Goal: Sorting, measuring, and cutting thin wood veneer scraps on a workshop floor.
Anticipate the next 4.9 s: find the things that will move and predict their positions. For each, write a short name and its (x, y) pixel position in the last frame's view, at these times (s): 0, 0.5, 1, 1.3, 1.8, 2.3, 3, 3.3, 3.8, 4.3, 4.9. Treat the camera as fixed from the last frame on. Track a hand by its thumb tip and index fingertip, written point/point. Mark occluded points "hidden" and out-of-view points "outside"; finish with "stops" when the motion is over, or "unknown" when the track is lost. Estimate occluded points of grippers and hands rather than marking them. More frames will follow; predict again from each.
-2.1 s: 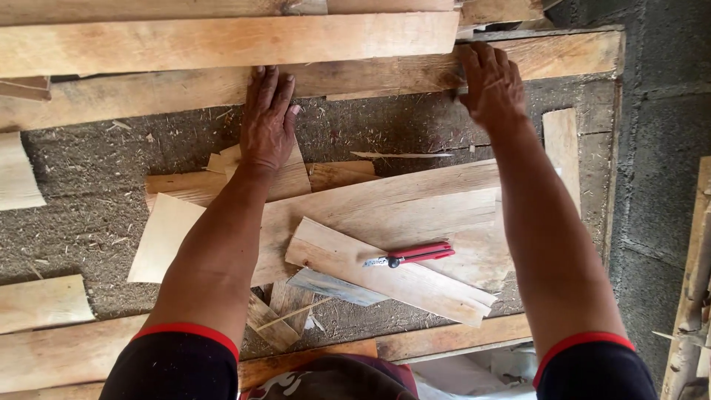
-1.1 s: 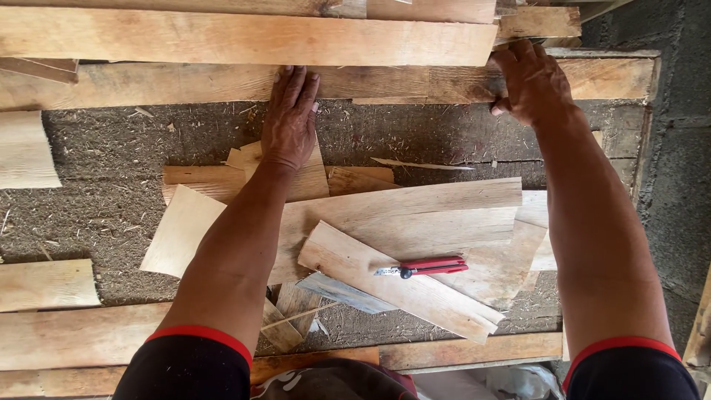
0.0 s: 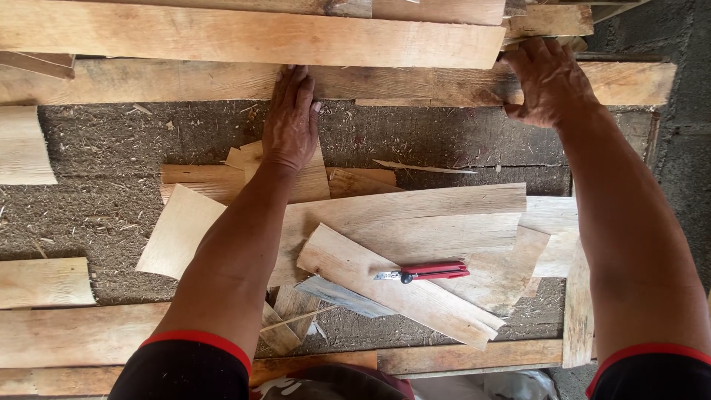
long wood veneer strip: (578, 84) (631, 110) (583, 140) (592, 146) (544, 111) (531, 105) (505, 139) (512, 121) (547, 92) (553, 86) (556, 82)
short rectangular veneer offcut: hidden (442, 118) (397, 121) (385, 142) (356, 154) (342, 152) stops
left hand: (315, 100)/(309, 73) (309, 101)/(312, 67) (342, 101)/(341, 100) (372, 135)/(368, 118) (350, 133)/(342, 105) (413, 104)/(416, 113) (395, 151)/(407, 157) (405, 140)/(409, 145) (441, 115)/(439, 115) (428, 112)/(426, 93) (402, 103)/(430, 72)
right hand: (505, 116)/(505, 55) (560, 142)/(553, 87) (517, 145)/(494, 114) (495, 161)/(462, 125) (491, 127)/(484, 89) (496, 113)/(486, 71) (479, 143)/(465, 111) (493, 126)/(462, 92) (527, 110)/(501, 75) (519, 103)/(512, 76) (529, 110)/(504, 72)

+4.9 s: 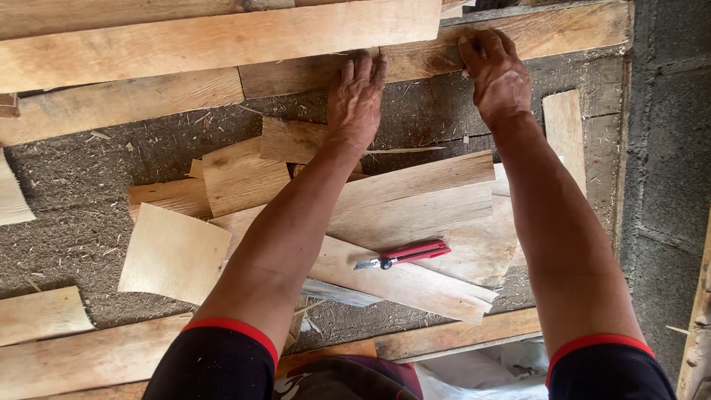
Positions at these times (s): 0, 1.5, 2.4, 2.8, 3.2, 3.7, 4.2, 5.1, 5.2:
long wood veneer strip: (509, 40) (479, 21) stops
left hand: (358, 88)/(380, 51) (270, 118)/(250, 88) (192, 379)/(191, 377) outside/(235, 398) outside outside outside outside outside
right hand: (490, 74)/(457, 39) (530, 140)/(588, 110) (363, 355)/(362, 346) (355, 382)/(356, 371) (355, 377)/(357, 372) (358, 364)/(358, 360) (294, 382)/(297, 375) outside outside

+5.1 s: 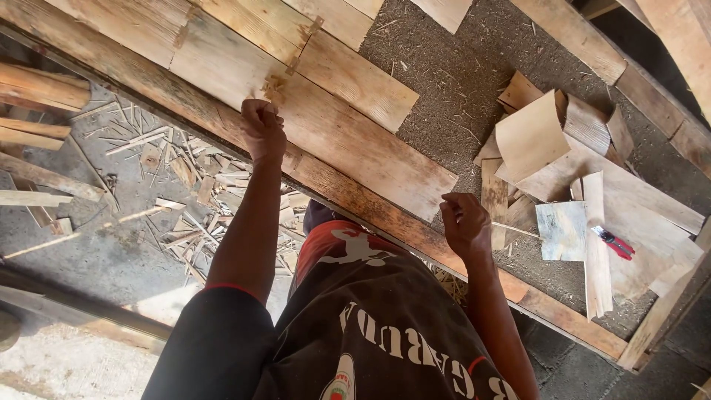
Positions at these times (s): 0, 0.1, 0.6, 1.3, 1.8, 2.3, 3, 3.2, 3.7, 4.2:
green plastic cup with sponge: outside outside outside outside outside outside (388, 75) (386, 76) (388, 82) (387, 84)
small piece of brown paper tape: hidden (270, 106) (378, 158) (400, 154) (425, 183) (424, 175) (404, 94) (394, 69) (395, 72) (397, 76)
left hand: (266, 108)/(270, 106) (269, 103)/(269, 105) (368, 157)/(368, 158) outside outside (354, 25)/outside (391, 99)/(377, 21) (381, 92)/(369, 29) (392, 65)/(366, 48) (382, 59)/(360, 41)
right hand: (443, 204)/(444, 198) (442, 200)/(443, 194) (383, 168)/(380, 152) (403, 154)/(399, 157) (431, 185)/(426, 183) (432, 178)/(429, 178) (410, 93)/(408, 96) (403, 75)/(401, 75) (399, 76)/(413, 67) (410, 84)/(422, 73)

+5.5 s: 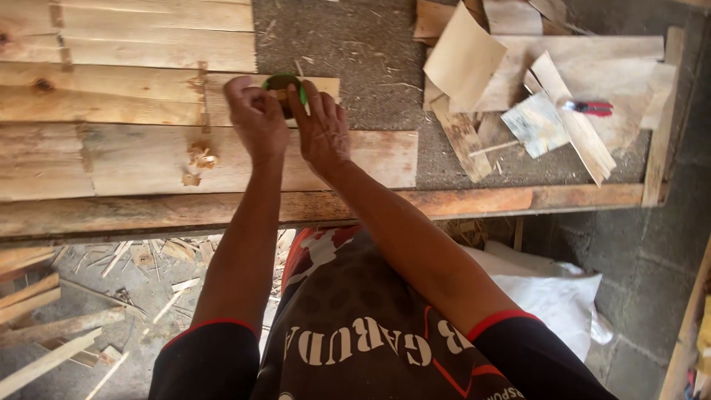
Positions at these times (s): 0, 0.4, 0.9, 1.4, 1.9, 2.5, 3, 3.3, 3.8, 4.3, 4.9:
small piece of brown paper tape: (279, 94) (305, 116) (434, 163) (548, 197) (541, 188) (535, 186) (533, 185) (535, 185) (537, 187) stops
left hand: (271, 92)/(251, 80) (304, 114)/(288, 98) (432, 162)/(433, 144) (516, 212)/(518, 200) (518, 211)/(522, 204) (513, 210)/(532, 202) stops
right hand: (309, 126)/(295, 84) (319, 114)/(327, 85) (441, 163)/(438, 162) (553, 199)/(548, 198) (544, 196)/(541, 196) (540, 193)/(538, 193) (535, 193)/(536, 194) (536, 193)/(539, 194) (534, 194)/(537, 190) (538, 197)/(542, 193) (539, 198)/(543, 192)

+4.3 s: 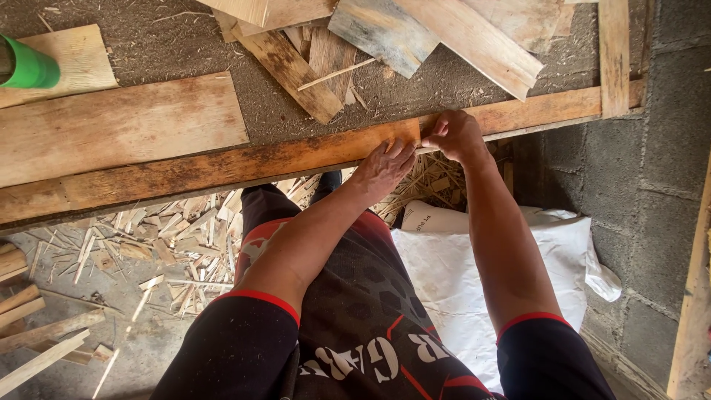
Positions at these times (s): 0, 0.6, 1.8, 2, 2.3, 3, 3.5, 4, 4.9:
small piece of brown paper tape: (427, 129) (427, 128) (426, 128) (427, 128) (428, 130) (426, 131) (426, 131) (428, 149) (428, 149)
left hand: (391, 173)/(413, 152) (389, 171)/(414, 152) (390, 175)/(415, 151) (393, 172)/(419, 149) (394, 164)/(431, 148) (392, 172)/(415, 152) (386, 176)/(416, 156) (289, 186)/(287, 184) outside
right hand: (424, 144)/(433, 136) (425, 144)/(433, 135) (427, 138)/(439, 135) (427, 140)/(437, 131) (428, 143)/(436, 136) (419, 150)/(436, 134) (428, 144)/(435, 139) (447, 143)/(446, 140) (257, 150)/(261, 152)

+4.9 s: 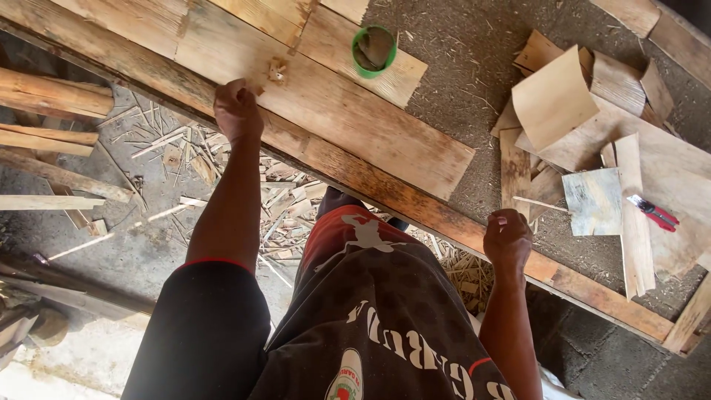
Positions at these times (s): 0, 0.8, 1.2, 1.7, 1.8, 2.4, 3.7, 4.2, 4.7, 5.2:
small piece of brown paper tape: (257, 90) (318, 98) (362, 111) (358, 96) (359, 98) (375, 87) (390, 66) (405, 68) (395, 53) (392, 58)
left hand: (240, 88)/(242, 80) (307, 86)/(317, 98) (353, 101)/(352, 103) (348, 90)/(364, 99) (344, 88)/(364, 98) (368, 85)/(373, 80) (388, 54)/(347, 39) (383, 48)/(350, 39) (390, 44)/(381, 31) (382, 54)/(377, 31)
right hand: (497, 217)/(494, 218) (378, 134)/(380, 141) (369, 116)/(367, 115) (378, 110)/(366, 101) (376, 111)/(365, 101) (376, 91)/(375, 91) (401, 69)/(412, 52) (418, 76)/(432, 62) (400, 52)/(418, 36) (404, 59)/(417, 41)

